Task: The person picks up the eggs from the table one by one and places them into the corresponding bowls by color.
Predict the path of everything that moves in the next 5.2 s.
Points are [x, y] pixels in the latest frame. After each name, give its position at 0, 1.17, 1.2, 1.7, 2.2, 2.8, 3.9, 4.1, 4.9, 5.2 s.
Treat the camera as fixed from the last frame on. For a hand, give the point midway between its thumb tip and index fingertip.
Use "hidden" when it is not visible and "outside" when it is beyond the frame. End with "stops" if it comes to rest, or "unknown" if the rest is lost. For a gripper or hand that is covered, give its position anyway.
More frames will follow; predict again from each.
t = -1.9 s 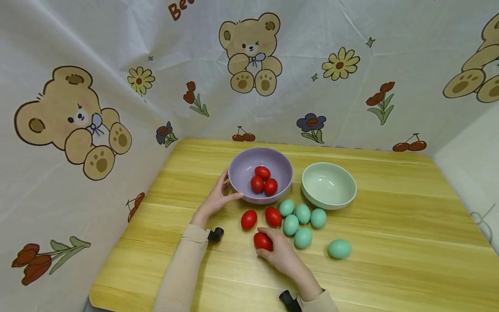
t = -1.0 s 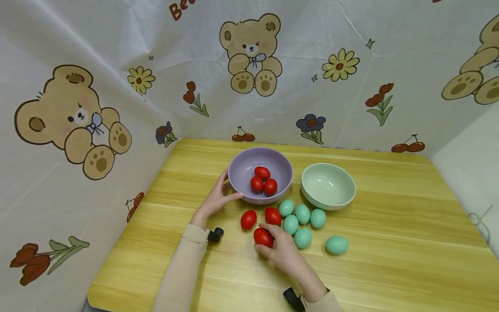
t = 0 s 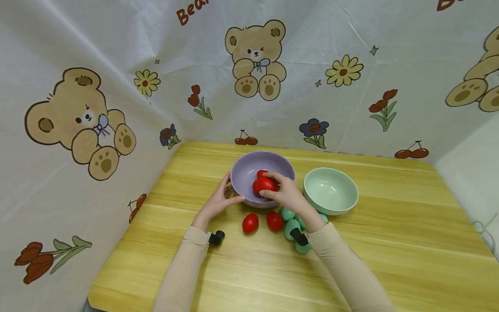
red egg: [266, 185] [252, 171] [252, 171] [252, 173] [252, 176] [252, 180] [248, 180] stops
right hand: [265, 184] [252, 170] [252, 170] [251, 172] [252, 176] [253, 180] [256, 162] [255, 164] [267, 192] [272, 202]

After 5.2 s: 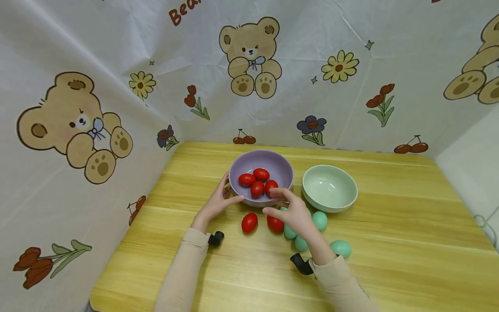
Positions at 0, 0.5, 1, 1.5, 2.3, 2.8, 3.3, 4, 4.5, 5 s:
red egg: [275, 223] [275, 223] [274, 220] [271, 221] [268, 222] [268, 214] [273, 185] [265, 170] [264, 174] [264, 176]
right hand: [269, 201] [271, 217] [272, 219] [272, 221] [271, 222] [271, 213] [277, 182] [268, 168] [266, 172] [266, 172]

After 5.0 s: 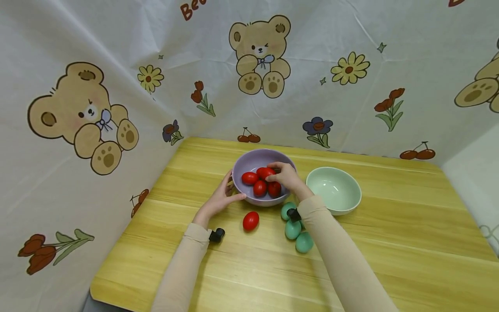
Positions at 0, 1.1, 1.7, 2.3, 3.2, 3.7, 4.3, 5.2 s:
right hand: [271, 172] [271, 178] [272, 178] [271, 165] [257, 183] [252, 206] [249, 224] [252, 221]

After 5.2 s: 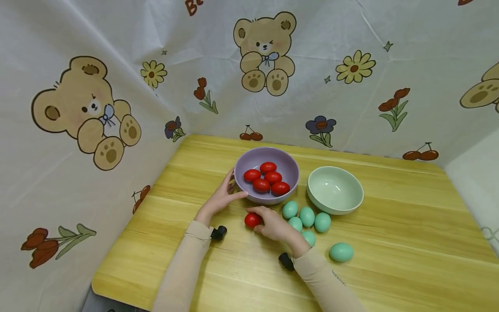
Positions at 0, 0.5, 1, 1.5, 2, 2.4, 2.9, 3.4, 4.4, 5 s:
red egg: [253, 220] [253, 222] [261, 202] [267, 184] [264, 183] [262, 186] [261, 189] [261, 190] [263, 190] [265, 191]
right hand: [254, 220] [252, 222] [260, 204] [267, 182] [264, 182] [263, 187] [262, 188] [262, 190] [264, 187] [266, 175]

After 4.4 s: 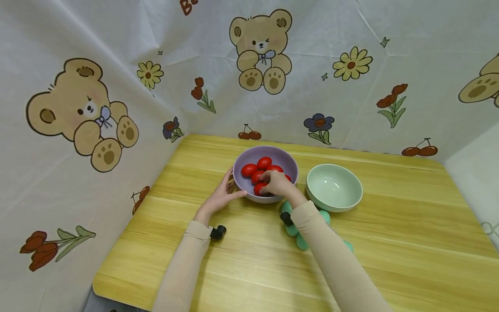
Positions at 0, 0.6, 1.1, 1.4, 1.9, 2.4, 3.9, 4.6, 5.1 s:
right hand: [262, 186] [264, 174] [274, 172] [278, 175] [297, 186] [323, 206] [360, 194] [358, 192] unknown

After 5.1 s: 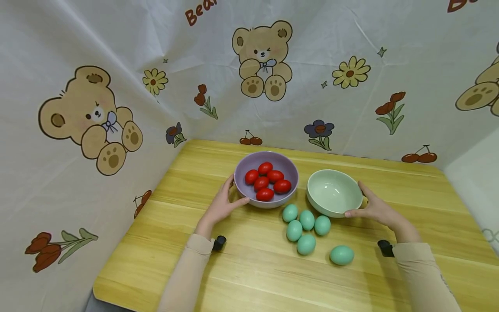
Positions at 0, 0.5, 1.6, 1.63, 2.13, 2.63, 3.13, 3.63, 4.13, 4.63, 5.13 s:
mint green egg: [306, 244] [306, 244] [306, 244] [306, 244] [308, 245] [312, 248] [315, 253] [316, 254] [319, 218] [322, 190] [327, 184]
left hand: [244, 186] [257, 194] [317, 246] [318, 245] [320, 246] [318, 250] [322, 255] [323, 254] [324, 218] [328, 190] [334, 182]

